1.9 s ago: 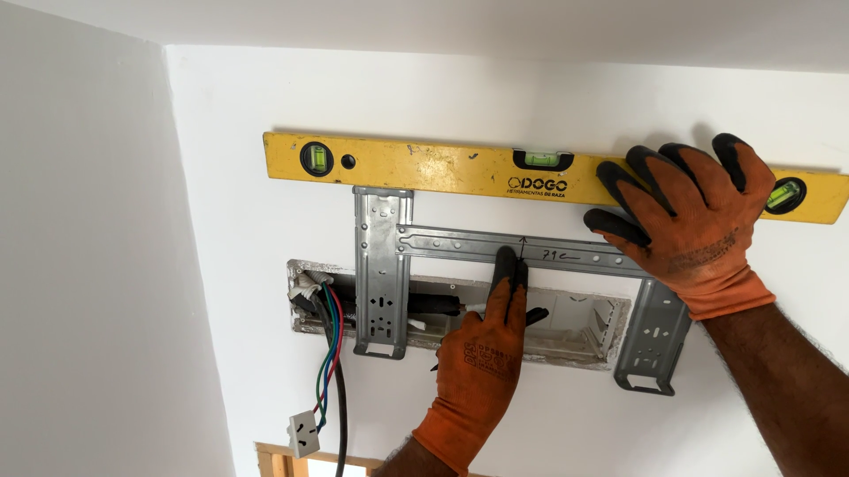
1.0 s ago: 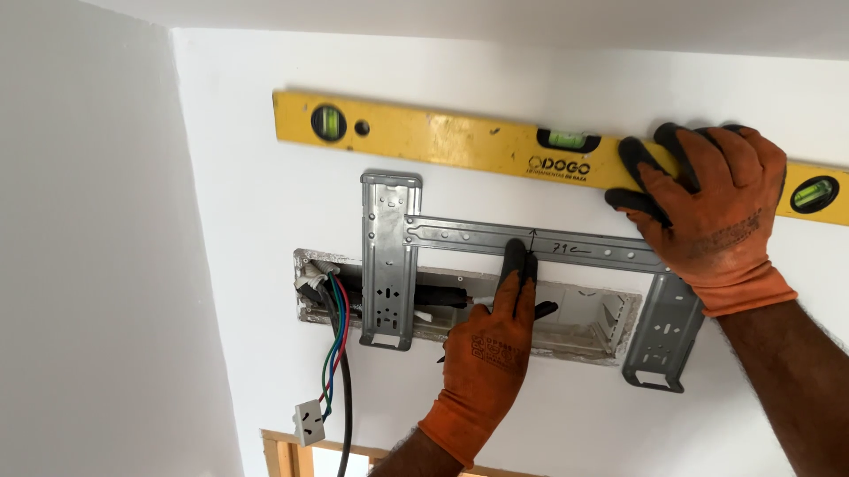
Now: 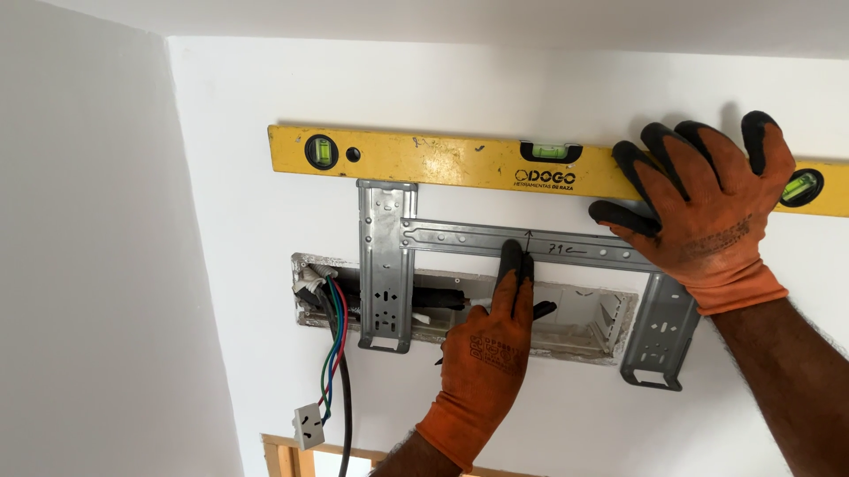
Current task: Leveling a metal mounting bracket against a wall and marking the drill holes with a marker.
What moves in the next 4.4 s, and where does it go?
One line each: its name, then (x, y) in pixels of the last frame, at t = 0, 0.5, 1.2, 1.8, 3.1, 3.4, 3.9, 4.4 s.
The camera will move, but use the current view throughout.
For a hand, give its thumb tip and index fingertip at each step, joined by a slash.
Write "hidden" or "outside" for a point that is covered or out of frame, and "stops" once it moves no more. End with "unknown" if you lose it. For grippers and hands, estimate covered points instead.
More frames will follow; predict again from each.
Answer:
right hand: (594, 212)/(639, 156) (598, 214)/(642, 156) (692, 270)/(679, 264) (614, 270)/(692, 225) (651, 210)/(671, 154) (643, 211)/(663, 160) (625, 210)/(690, 151) (621, 215)/(694, 157)

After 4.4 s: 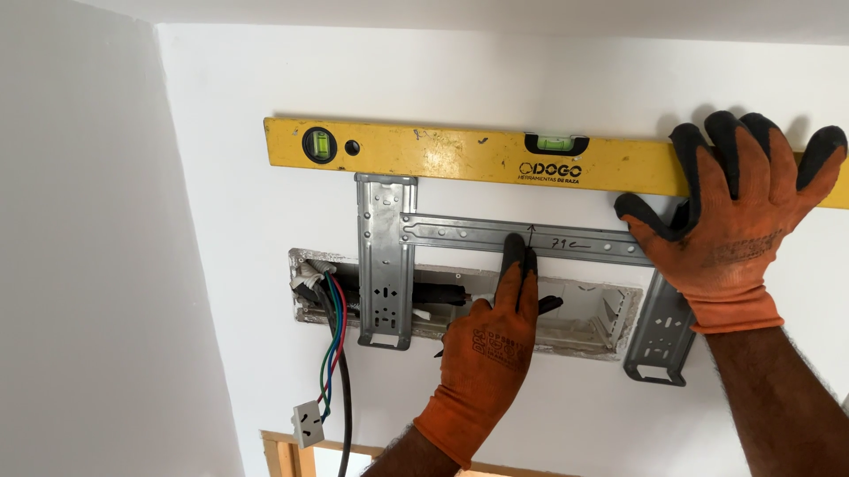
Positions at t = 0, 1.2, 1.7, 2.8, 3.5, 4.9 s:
black marker pen: (543, 307) (546, 308) (545, 307) (649, 317) (831, 313) (771, 302)
left hand: (498, 324)/(525, 276) (502, 324)/(529, 275) (501, 323)/(529, 273) (549, 332)/(525, 262) (538, 307)/(523, 260) (538, 306)/(523, 262)
right hand: (624, 205)/(698, 146) (624, 201)/(698, 144) (655, 218)/(737, 157) (697, 315)/(691, 303) (835, 307)/outside (710, 250)/(731, 250)

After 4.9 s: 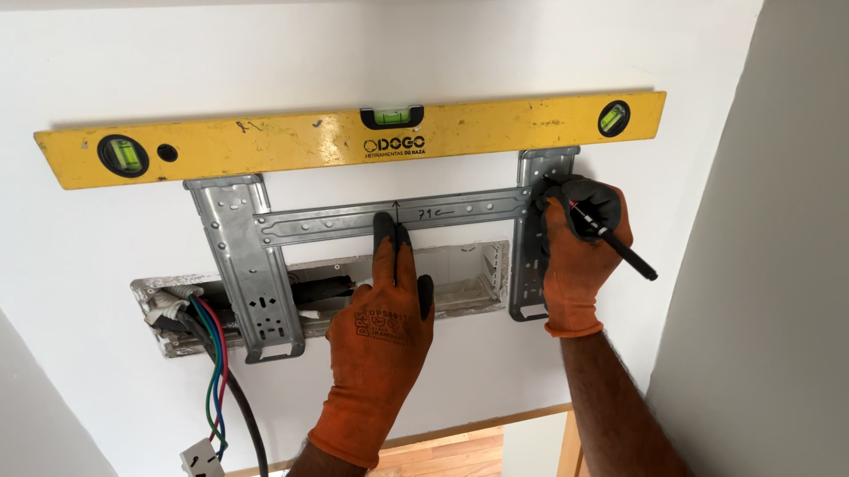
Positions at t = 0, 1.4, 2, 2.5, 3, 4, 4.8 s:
black marker pen: (608, 236) (276, 232) (265, 241) (302, 253) (607, 419) (593, 361) (593, 354)
gray metal mounting bracket: (397, 216) (435, 234) (432, 237) (419, 230) (386, 227) (407, 227) (406, 226)
left hand: (422, 284)/(401, 244) (425, 313)/(427, 307) (421, 312)/(426, 310) (416, 315)/(423, 325) (377, 278)/(376, 233) (400, 275)/(406, 249) (399, 280)/(407, 250)
right hand: (557, 199)/(572, 196) (244, 249)/(230, 232) (233, 245)/(224, 241) (255, 265)/(244, 232) (557, 394)/(550, 389) (560, 341)/(561, 325) (562, 336)/(566, 319)

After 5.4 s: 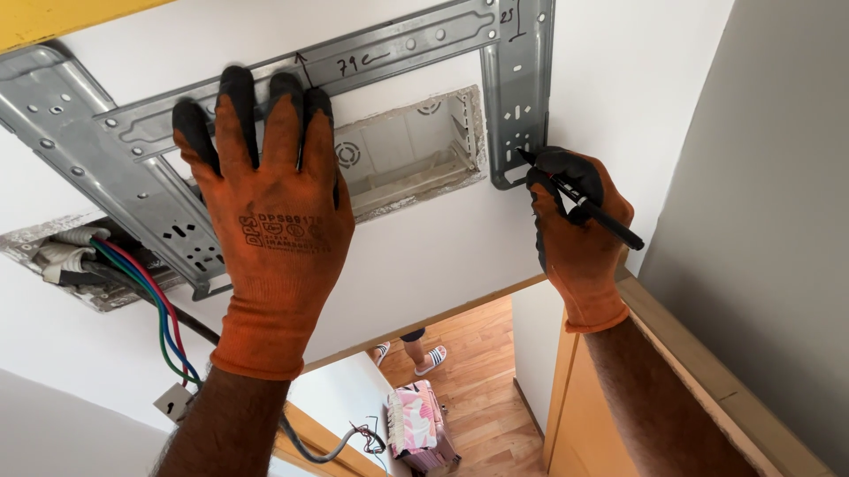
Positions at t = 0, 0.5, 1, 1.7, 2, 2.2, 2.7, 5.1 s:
black marker pen: (581, 201) (583, 202) (581, 202) (602, 165) (494, 278) (364, 317) (338, 319) hidden
gray metal mounting bracket: (305, 76) (308, 73) (308, 79) (324, 121) (314, 99) (310, 96) (144, 206) (307, 90)
left hand: (319, 161)/(317, 112) (299, 154)/(314, 106) (262, 153)/(305, 110) (272, 159)/(309, 108) (263, 149)/(303, 104) (214, 149)/(307, 103) (206, 161)/(305, 120) (215, 181)/(302, 137)
right hand: (540, 183)/(545, 165) (538, 186)/(544, 166) (539, 185)/(544, 164) (583, 173)/(586, 166) (446, 259)/(444, 235) (316, 328)/(306, 300) (292, 326)/(281, 301) unknown

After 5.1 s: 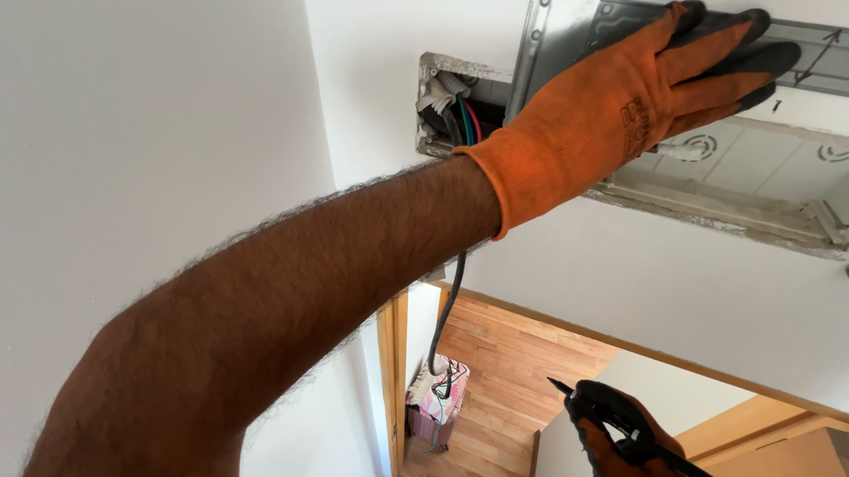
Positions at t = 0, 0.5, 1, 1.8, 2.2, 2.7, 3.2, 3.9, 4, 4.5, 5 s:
black marker pen: hidden hidden (625, 434) (622, 437) (618, 438) (608, 433) (608, 433) (811, 405) outside outside outside
gray metal mounting bracket: (816, 58) (814, 57) (816, 57) (810, 59) (807, 61) (792, 57) (795, 60) (794, 63) (789, 63) stops
left hand: (615, 94)/(745, 99) (607, 95)/(738, 101) (604, 96)/(736, 101) (604, 93)/(734, 100) (610, 97)/(739, 97) (560, 163)/(722, 102) (562, 158)/(722, 105) (566, 151)/(722, 108) (566, 146)/(717, 109) (566, 143)/(717, 105) (564, 135)/(712, 110)

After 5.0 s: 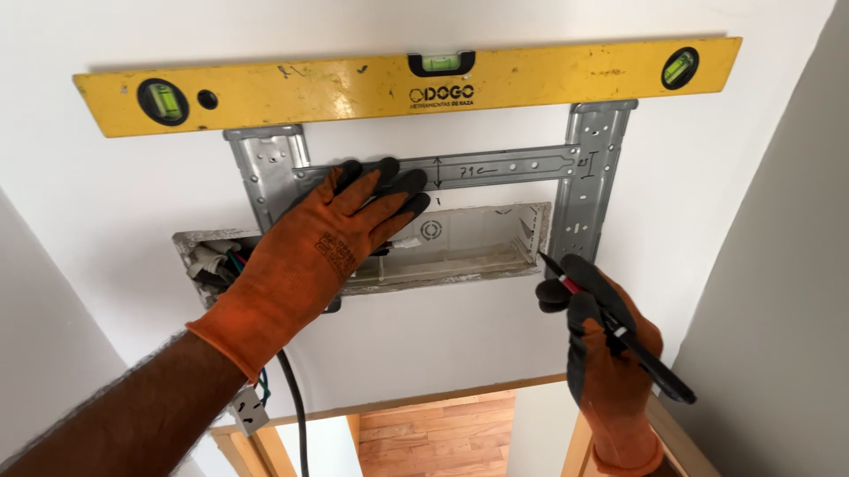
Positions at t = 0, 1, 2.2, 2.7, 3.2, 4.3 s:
black marker pen: (617, 327) (609, 313) (362, 170) (353, 165) (354, 191) (582, 153)
gray metal mounting bracket: (439, 172) (444, 171) (458, 168) (456, 167) (455, 170) (439, 171)
left hand: (331, 254)/(413, 209) (355, 236)/(424, 207) (364, 256)/(409, 211) (365, 254)/(408, 208) (356, 233)/(383, 197) (364, 247)/(417, 208)
right hand: (583, 305)/(577, 263) (572, 281)/(572, 259) (344, 171)/(326, 149) (336, 164)/(315, 146) (346, 193)/(317, 171) (549, 162)/(543, 143)

